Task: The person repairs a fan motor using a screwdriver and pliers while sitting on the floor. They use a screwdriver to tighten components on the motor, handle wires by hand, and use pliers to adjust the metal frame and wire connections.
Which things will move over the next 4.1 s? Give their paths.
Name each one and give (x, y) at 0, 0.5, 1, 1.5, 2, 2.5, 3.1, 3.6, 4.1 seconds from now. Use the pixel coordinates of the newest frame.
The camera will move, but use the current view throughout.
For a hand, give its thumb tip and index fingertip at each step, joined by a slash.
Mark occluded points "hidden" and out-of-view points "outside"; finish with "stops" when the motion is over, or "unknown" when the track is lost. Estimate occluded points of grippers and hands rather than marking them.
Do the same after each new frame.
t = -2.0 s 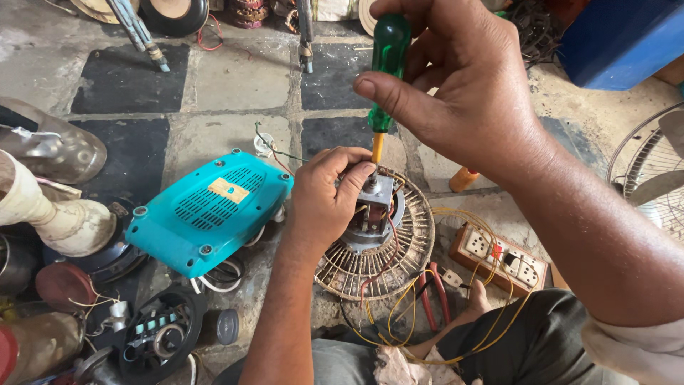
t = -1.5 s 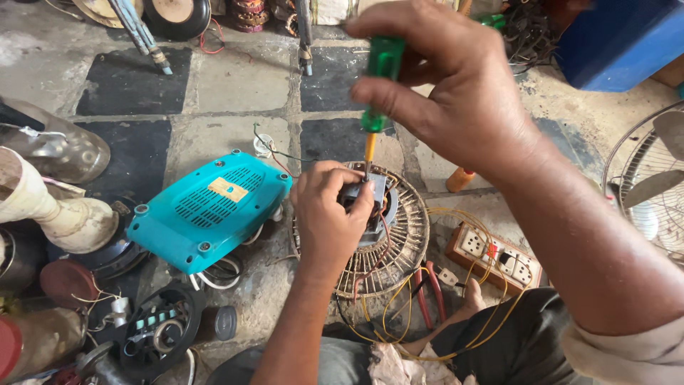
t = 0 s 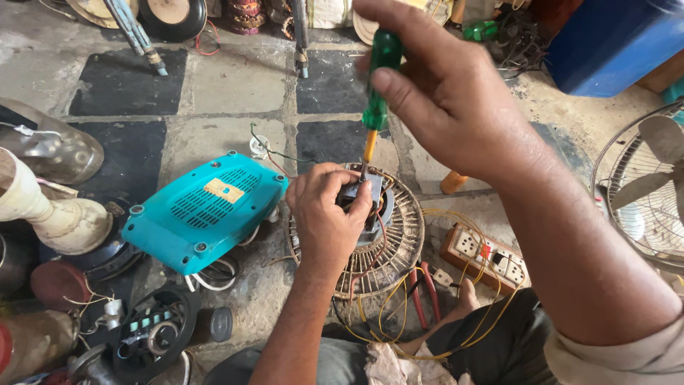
grey metal electric motor: (367, 209) (365, 209) (365, 208) (367, 209) (367, 210) (353, 210) (323, 203) stops
green-handled screwdriver: (376, 103) (372, 104) (378, 106) (378, 108) (378, 107) (493, 124) (388, 233) (401, 220) (401, 220)
left hand: (369, 185)/(355, 181) (368, 186)/(354, 180) (363, 192)/(359, 173) (366, 189)/(357, 175) (370, 185)/(358, 179) (356, 239)/(312, 202) (352, 224)/(305, 193) (315, 217)/(305, 186) (294, 221)/(289, 190)
right hand: (372, 83)/(367, 17) (361, 86)/(360, 15) (362, 83)/(365, 29) (362, 89)/(361, 31) (360, 86)/(354, 21) (514, 128)/(541, 124) (402, 244)/(404, 226) (387, 229)/(378, 249) (386, 244)/(386, 252)

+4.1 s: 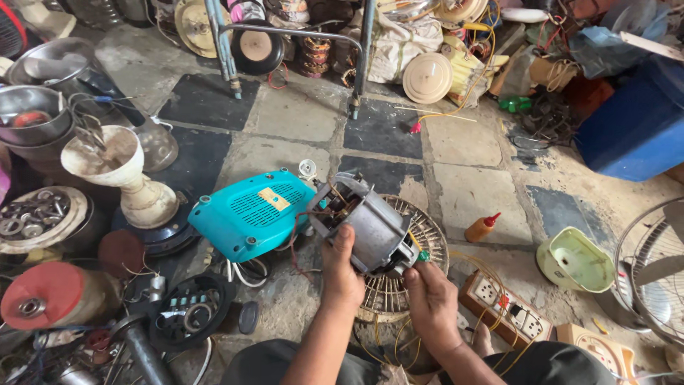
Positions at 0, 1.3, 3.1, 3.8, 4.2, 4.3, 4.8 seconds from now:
grey metal electric motor: (363, 226) (350, 230) (344, 221) (360, 226) (379, 214) (395, 220) (407, 227)
green-handled screwdriver: (420, 252) (420, 252) (420, 252) (420, 252) (446, 254) (480, 235) (530, 144)
left hand: (343, 233)/(337, 211) (331, 235)/(335, 216) (323, 232)/(325, 214) (344, 231)/(345, 212) (404, 238)/(365, 206) (420, 249)/(379, 207) (389, 243)/(376, 203)
right hand: (414, 273)/(412, 282) (409, 262)/(400, 279) (413, 251)/(409, 271) (428, 250)/(420, 268) (456, 267)/(460, 256) (485, 249)/(490, 238) (551, 128)/(576, 96)

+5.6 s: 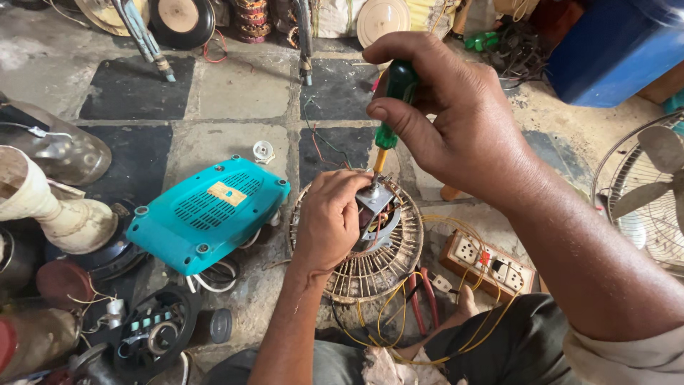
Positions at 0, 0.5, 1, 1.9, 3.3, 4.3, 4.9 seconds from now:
grey metal electric motor: (373, 214) (373, 214) (374, 212) (372, 212) (366, 208) (332, 213) (315, 210)
green-handled screwdriver: (390, 120) (390, 121) (393, 121) (392, 123) (430, 232) (387, 248) (387, 248)
left hand: (351, 195)/(367, 176) (351, 195)/(369, 176) (353, 194)/(370, 175) (374, 194)/(368, 182) (397, 243)/(342, 191) (318, 240)/(310, 193) (299, 234)/(295, 194)
right hand: (371, 110)/(378, 55) (370, 110)/(385, 58) (376, 114)/(380, 64) (377, 106)/(383, 49) (429, 228)/(438, 227) (390, 240)/(389, 271) (373, 242)/(372, 237)

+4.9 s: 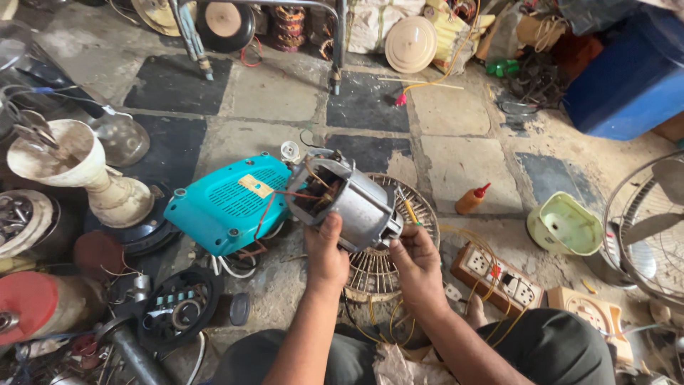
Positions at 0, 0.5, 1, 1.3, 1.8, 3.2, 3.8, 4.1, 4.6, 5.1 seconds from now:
grey metal electric motor: (344, 203) (349, 204) (348, 204) (341, 205) (365, 208) (387, 207) (383, 209) (384, 210) (387, 215) (397, 223)
red-handled pliers: (439, 295) (439, 295) (439, 295) (439, 295) (439, 295) (492, 255) (434, 178) (436, 181) (442, 217) (460, 209)
left hand: (331, 220)/(327, 188) (330, 214)/(331, 186) (329, 216)/(330, 193) (322, 215)/(333, 194) (387, 233)/(347, 199) (407, 239)/(374, 188) (403, 242)/(368, 188) (405, 244)/(370, 189) (417, 240)/(369, 198) (417, 256)/(383, 200)
right hand: (393, 239)/(393, 235) (403, 232)/(394, 256) (400, 235)/(396, 247) (394, 237)/(397, 235) (449, 272)/(454, 280) (481, 295)/(476, 278) (484, 191)/(446, 173) (487, 197)/(446, 175) (476, 255)/(458, 218) (478, 217)/(479, 174)

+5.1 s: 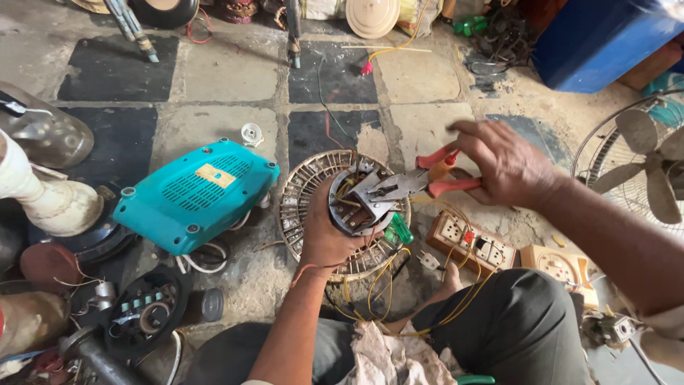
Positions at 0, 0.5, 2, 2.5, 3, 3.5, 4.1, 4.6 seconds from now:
grey metal electric motor: (362, 198) (366, 205) (360, 206) (306, 179) (284, 182) (296, 182) stops
red-handled pliers: (421, 179) (425, 192) (420, 187) (437, 176) (400, 187) stops
left hand: (385, 230)/(345, 174) (394, 220)/(338, 181) (383, 234)/(345, 185) (326, 200)/(297, 170) (254, 196)/(279, 166) (265, 196)/(283, 168) (267, 194)/(291, 164) (264, 196)/(283, 166)
right hand: (444, 185)/(443, 138) (449, 198)/(447, 157) (442, 188)/(434, 147) (433, 216)/(436, 186) (372, 214)/(378, 192) (374, 198)/(360, 231) (360, 210)/(360, 209) (372, 193)/(364, 222)

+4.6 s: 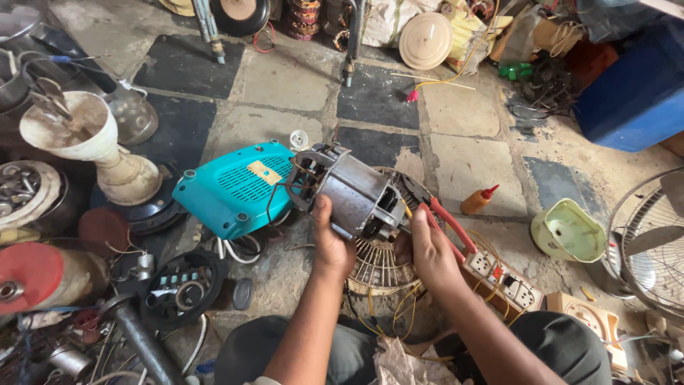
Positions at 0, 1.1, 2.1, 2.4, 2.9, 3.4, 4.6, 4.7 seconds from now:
grey metal electric motor: (345, 194) (345, 190) (380, 211) (358, 204) (341, 203) (346, 198) (364, 201) (371, 198)
left hand: (320, 202)/(336, 178) (326, 198)/(340, 175) (349, 226)/(360, 198) (343, 221)/(358, 192) (316, 200)/(334, 187) (325, 205)/(332, 185) (389, 220)/(351, 189) (399, 223)/(351, 189)
right hand: (417, 216)/(404, 242) (410, 226)/(413, 225) (424, 231)/(425, 241) (406, 250)/(418, 242) (392, 240)/(396, 246) (394, 235)/(394, 243) (438, 243)/(446, 233) (423, 262)/(434, 242)

